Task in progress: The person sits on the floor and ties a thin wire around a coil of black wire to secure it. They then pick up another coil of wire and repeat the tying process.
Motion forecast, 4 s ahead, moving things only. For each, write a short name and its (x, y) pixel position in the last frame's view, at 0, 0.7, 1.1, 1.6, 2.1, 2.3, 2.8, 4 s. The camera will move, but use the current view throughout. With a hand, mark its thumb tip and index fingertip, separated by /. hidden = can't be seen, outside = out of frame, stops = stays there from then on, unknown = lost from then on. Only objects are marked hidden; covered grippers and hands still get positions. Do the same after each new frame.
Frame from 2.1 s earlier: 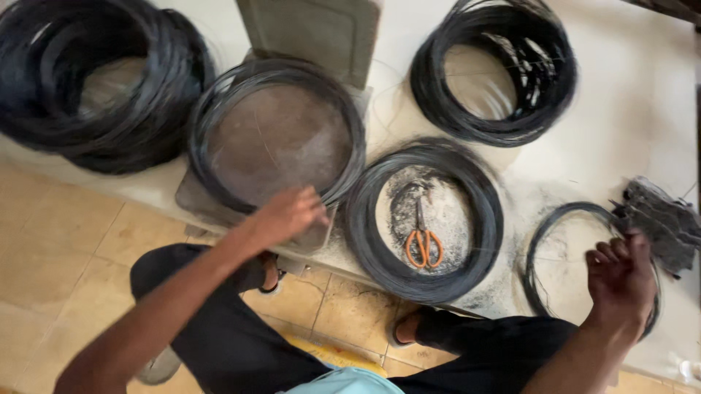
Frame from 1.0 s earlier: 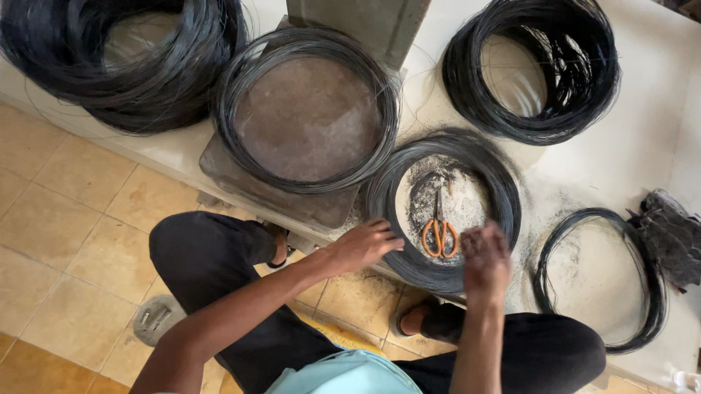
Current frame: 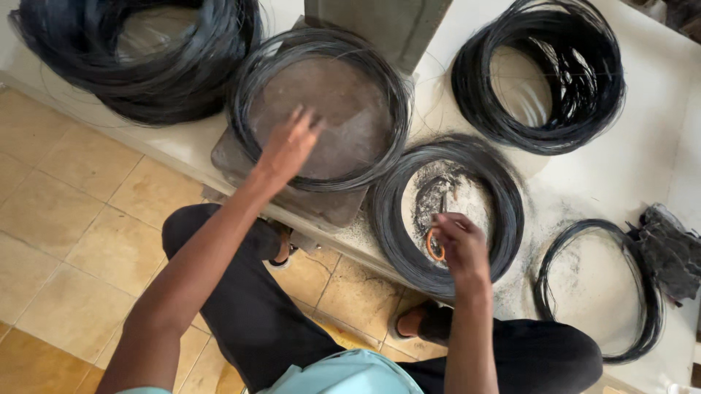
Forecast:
left hand: (310, 136)/(322, 125) (357, 183)/(361, 180) (343, 169)/(355, 169) (326, 169)/(334, 162) (296, 132)/(284, 112) (282, 134)/(276, 127) (200, 87)/(209, 66) (348, 194)/(352, 176)
right hand: (439, 218)/(441, 216) (363, 186)/(367, 186) (392, 192)/(409, 195) (379, 187)/(376, 190) (417, 203)/(416, 204) (428, 207)/(425, 210) (500, 247)/(498, 243) (424, 204)/(424, 200)

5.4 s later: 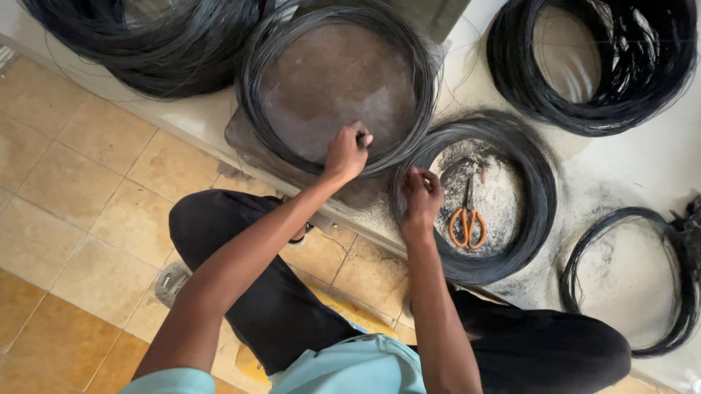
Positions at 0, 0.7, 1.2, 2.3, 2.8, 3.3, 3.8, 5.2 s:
left hand: (371, 137)/(367, 140) (399, 172)/(401, 176) (417, 176)/(421, 165) (421, 172)/(437, 165) (407, 172)/(411, 163) (415, 178)/(423, 168) (424, 170)/(427, 166) (401, 141)/(402, 151)
right hand: (413, 169)/(415, 170) (419, 178)/(412, 180) (408, 197)/(409, 187) (428, 189)/(427, 185) (433, 181)/(431, 180) (448, 166)/(448, 160) (431, 157)/(425, 140) (423, 175)/(421, 178)

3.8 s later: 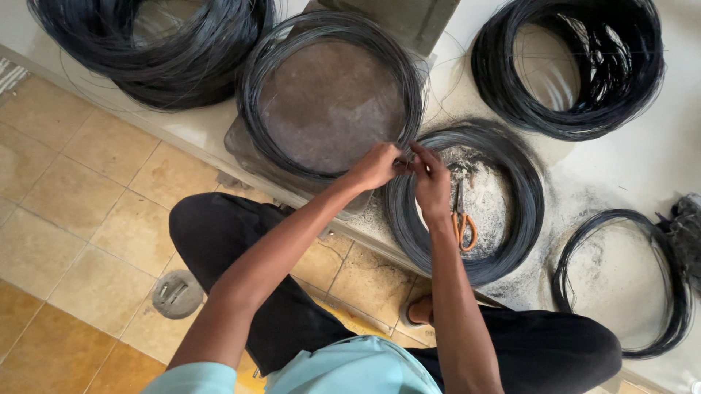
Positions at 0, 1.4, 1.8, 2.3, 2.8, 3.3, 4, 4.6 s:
thin tie wire: hidden (386, 158) (396, 161) (394, 155) (389, 169) (393, 165) (393, 181) (395, 145)
left hand: (411, 171)/(414, 167) (388, 143)/(389, 153) (393, 156)/(390, 169) (410, 186)/(407, 183) (401, 153)/(394, 148) (386, 179)/(385, 181) (400, 167)/(397, 164) (383, 169)/(396, 154)
right hand: (416, 158)/(410, 142) (412, 178)/(409, 181) (428, 162)/(426, 165) (390, 144)/(386, 141) (382, 184)/(386, 181) (400, 151)/(397, 161) (393, 195)/(395, 199) (406, 142)/(427, 125)

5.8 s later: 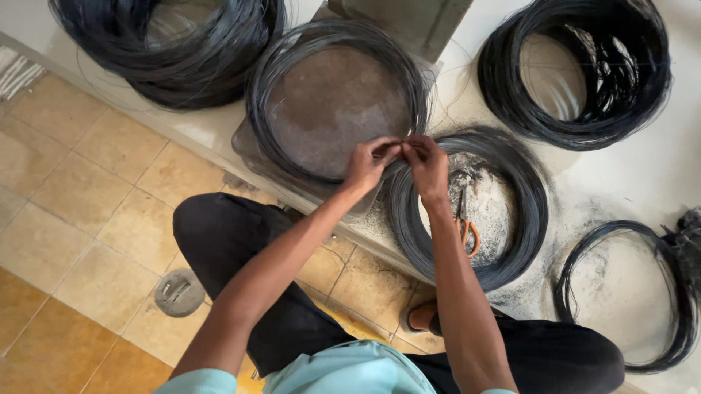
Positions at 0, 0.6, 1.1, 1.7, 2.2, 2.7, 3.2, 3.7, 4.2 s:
thin tie wire: (401, 146) (401, 160) (408, 181) (409, 160) (398, 154) (403, 147) (419, 152) (405, 150) (404, 143)
left hand: (402, 147)/(399, 145) (394, 179)/(407, 176) (397, 185)/(407, 180) (405, 169)/(408, 166) (405, 167)/(404, 164) (393, 149)/(395, 154) (430, 158)/(428, 155) (405, 146)/(418, 132) (403, 136)/(401, 130)
right hand: (404, 145)/(405, 139) (402, 147)/(401, 140) (405, 193)/(410, 179) (414, 149)/(420, 152) (400, 153)/(403, 142) (409, 151)/(411, 145) (403, 167)/(401, 159) (404, 154)/(404, 159) (400, 151)/(403, 153)

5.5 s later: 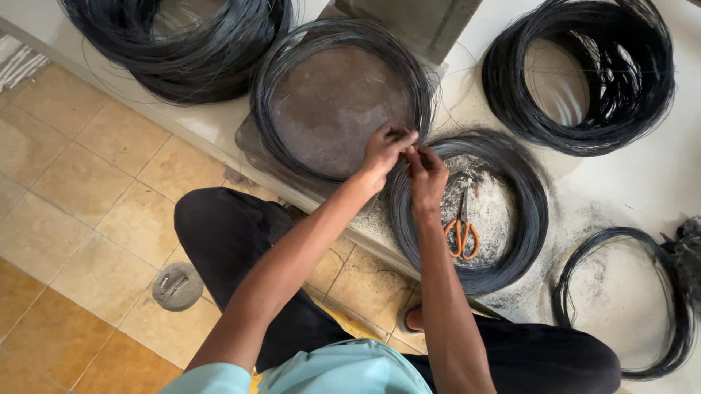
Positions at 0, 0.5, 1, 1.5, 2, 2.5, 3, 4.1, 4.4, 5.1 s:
thin tie wire: (413, 142) (423, 143) (426, 136) (429, 132) (424, 127) (428, 134) (428, 133) (410, 136) (386, 132) hidden
left hand: (415, 133)/(407, 133) (417, 147)/(430, 138) (434, 136)/(434, 103) (432, 138)/(434, 128) (420, 144)/(433, 124) (429, 137)/(431, 125) (431, 135)/(431, 118) (416, 118)/(414, 117) (378, 107)/(377, 109) (362, 117)/(353, 104)
right hand: (409, 147)/(407, 147) (409, 147)/(406, 145) (412, 155)/(411, 154) (423, 144)/(432, 139) (419, 146)/(420, 129) (419, 145)/(421, 140) (420, 139)/(417, 138) (402, 155)/(405, 146) (385, 156)/(394, 152) (388, 153)/(415, 158)

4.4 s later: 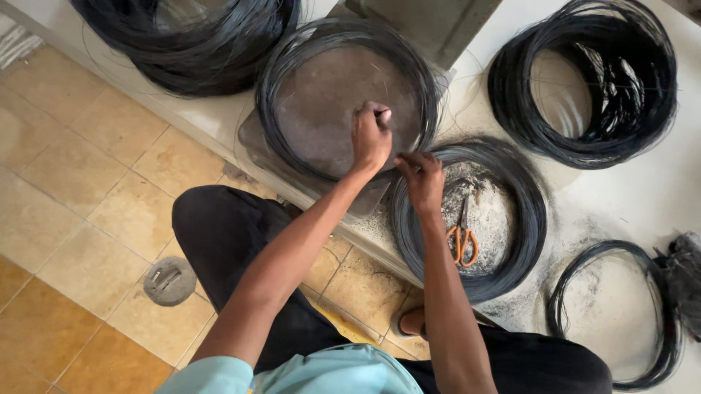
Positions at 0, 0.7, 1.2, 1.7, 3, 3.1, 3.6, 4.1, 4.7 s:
coil of black wire: (347, 102) (346, 100) (366, 125) (425, 182) (458, 203) (472, 209) (507, 226) (527, 232) (518, 236)
thin tie wire: (392, 137) hidden hidden hidden (423, 174) (433, 184) (454, 205) (480, 231) (457, 226)
left hand: (385, 111)/(384, 113) (367, 120)/(359, 105) (360, 135)/(359, 131) (368, 147)/(333, 116) (393, 175)/(409, 157) (406, 191)/(424, 171) (414, 219)/(438, 208) (459, 230)/(459, 238) (421, 227)/(449, 227)
right hand: (391, 161)/(399, 157) (392, 157)/(418, 163) (427, 176)/(439, 176) (489, 232)/(498, 224) (395, 247)/(411, 227) (416, 262)/(428, 240) (473, 281)/(483, 260) (468, 295)/(477, 276) (452, 283)/(463, 266)

